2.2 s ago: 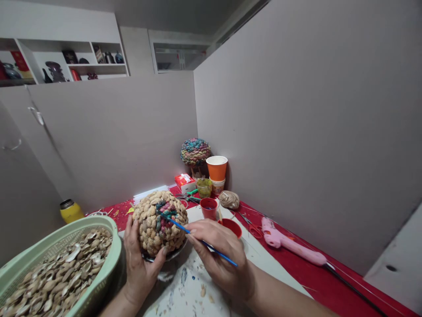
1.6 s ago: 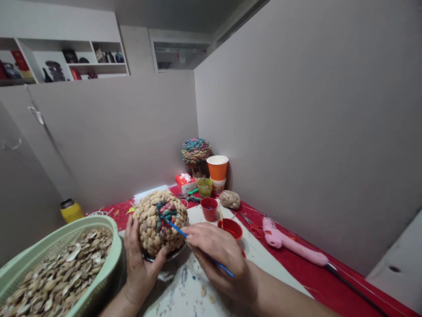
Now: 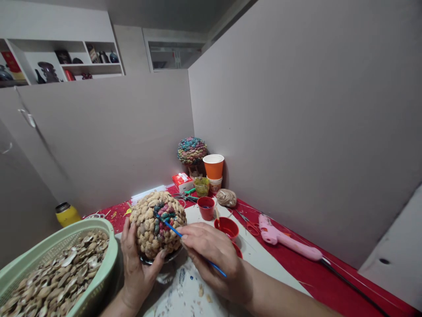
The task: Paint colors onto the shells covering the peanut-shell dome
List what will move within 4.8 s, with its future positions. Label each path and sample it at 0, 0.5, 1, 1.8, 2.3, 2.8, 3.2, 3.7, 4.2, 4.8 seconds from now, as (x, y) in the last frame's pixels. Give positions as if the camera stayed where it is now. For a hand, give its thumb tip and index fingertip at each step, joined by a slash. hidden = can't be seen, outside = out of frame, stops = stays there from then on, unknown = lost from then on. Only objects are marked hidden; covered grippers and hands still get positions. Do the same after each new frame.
blue paintbrush: (190, 244) (212, 229) (244, 179) (241, 210) (240, 210) (247, 202) (217, 183) (184, 185) stops
left hand: (159, 246)/(133, 225) (155, 242)/(129, 221) stops
right hand: (192, 247)/(180, 245) (206, 229)/(201, 228) (236, 176)/(237, 181) (236, 208)/(242, 215) (234, 208)/(239, 213) (245, 195)/(251, 199) (219, 177)/(223, 181) (186, 178)/(191, 183) (185, 176)/(190, 181) (189, 177)/(193, 181)

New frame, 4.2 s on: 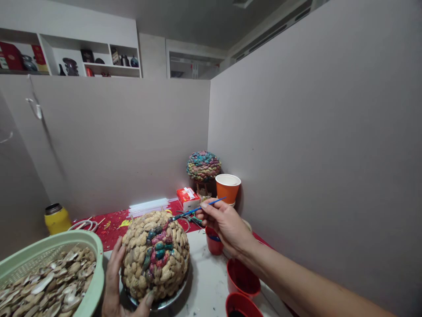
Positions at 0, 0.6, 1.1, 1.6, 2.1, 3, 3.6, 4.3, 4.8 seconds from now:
blue paintbrush: (196, 210) (200, 211) (199, 214) (207, 215) (210, 211) (203, 204) (218, 198) (217, 204) (221, 214)
peanut-shell dome: (156, 256) (155, 254) (156, 251) (153, 251) (154, 252) (154, 249) (155, 250) (156, 255) (156, 267)
shallow metal dish: (161, 291) (161, 291) (161, 291) (161, 291) (161, 291) (161, 291) (161, 291) (160, 290) (159, 307)
left hand: (145, 281)/(121, 248) (145, 281)/(121, 247) (145, 278)/(122, 247) (146, 277)/(121, 245) (145, 278)/(123, 245) (144, 279)/(121, 243) outside/(111, 310) (144, 307)/(133, 316) unknown
right hand: (200, 203)/(203, 207) (204, 205)/(207, 207) (200, 211)/(205, 210) (209, 213)/(215, 211) (210, 207)/(213, 206) (207, 197)/(210, 202) (221, 191)/(224, 196) (218, 198)/(221, 200) (224, 206)/(219, 209)

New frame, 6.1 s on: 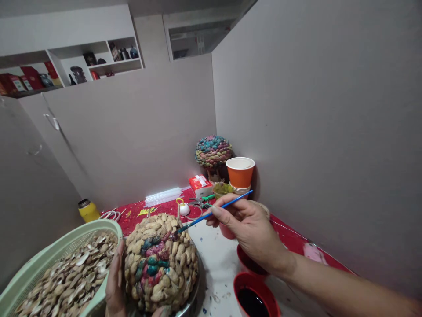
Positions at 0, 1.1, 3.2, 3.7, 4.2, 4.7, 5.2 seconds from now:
blue paintbrush: (215, 211) (216, 217) (282, 275) (277, 280) (270, 280) (269, 255) (272, 254)
right hand: (210, 206)/(214, 213) (210, 214)/(213, 220) (277, 276)/(275, 280) (269, 283)/(265, 288) (264, 280)/(268, 295) (260, 253)/(267, 258) (264, 239)/(272, 244)

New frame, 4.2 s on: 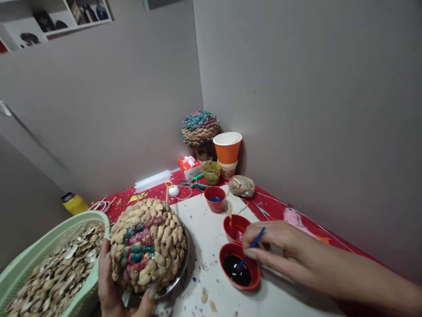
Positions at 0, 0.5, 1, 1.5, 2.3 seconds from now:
blue paintbrush: (251, 250) (251, 227) (254, 225) (258, 223) (184, 200)
right hand: (245, 251)/(248, 262) (241, 227)/(249, 230) (246, 213)/(253, 216) (249, 214)/(255, 213) (185, 184)/(194, 193)

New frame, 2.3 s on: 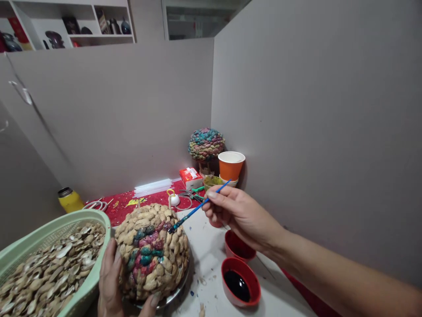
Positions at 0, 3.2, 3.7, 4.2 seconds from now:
blue paintbrush: (200, 206) (217, 266) (212, 260) (217, 256)
right hand: (205, 191)/(208, 201) (252, 299)/(217, 282) (248, 292)/(210, 275) (262, 294)/(214, 273)

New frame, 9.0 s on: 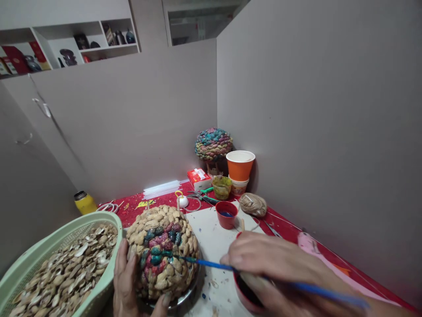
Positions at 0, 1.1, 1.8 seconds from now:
blue paintbrush: (244, 271) (216, 214) (214, 215)
right hand: (253, 280)/(238, 285) (214, 209)/(212, 212) (214, 210)/(211, 212)

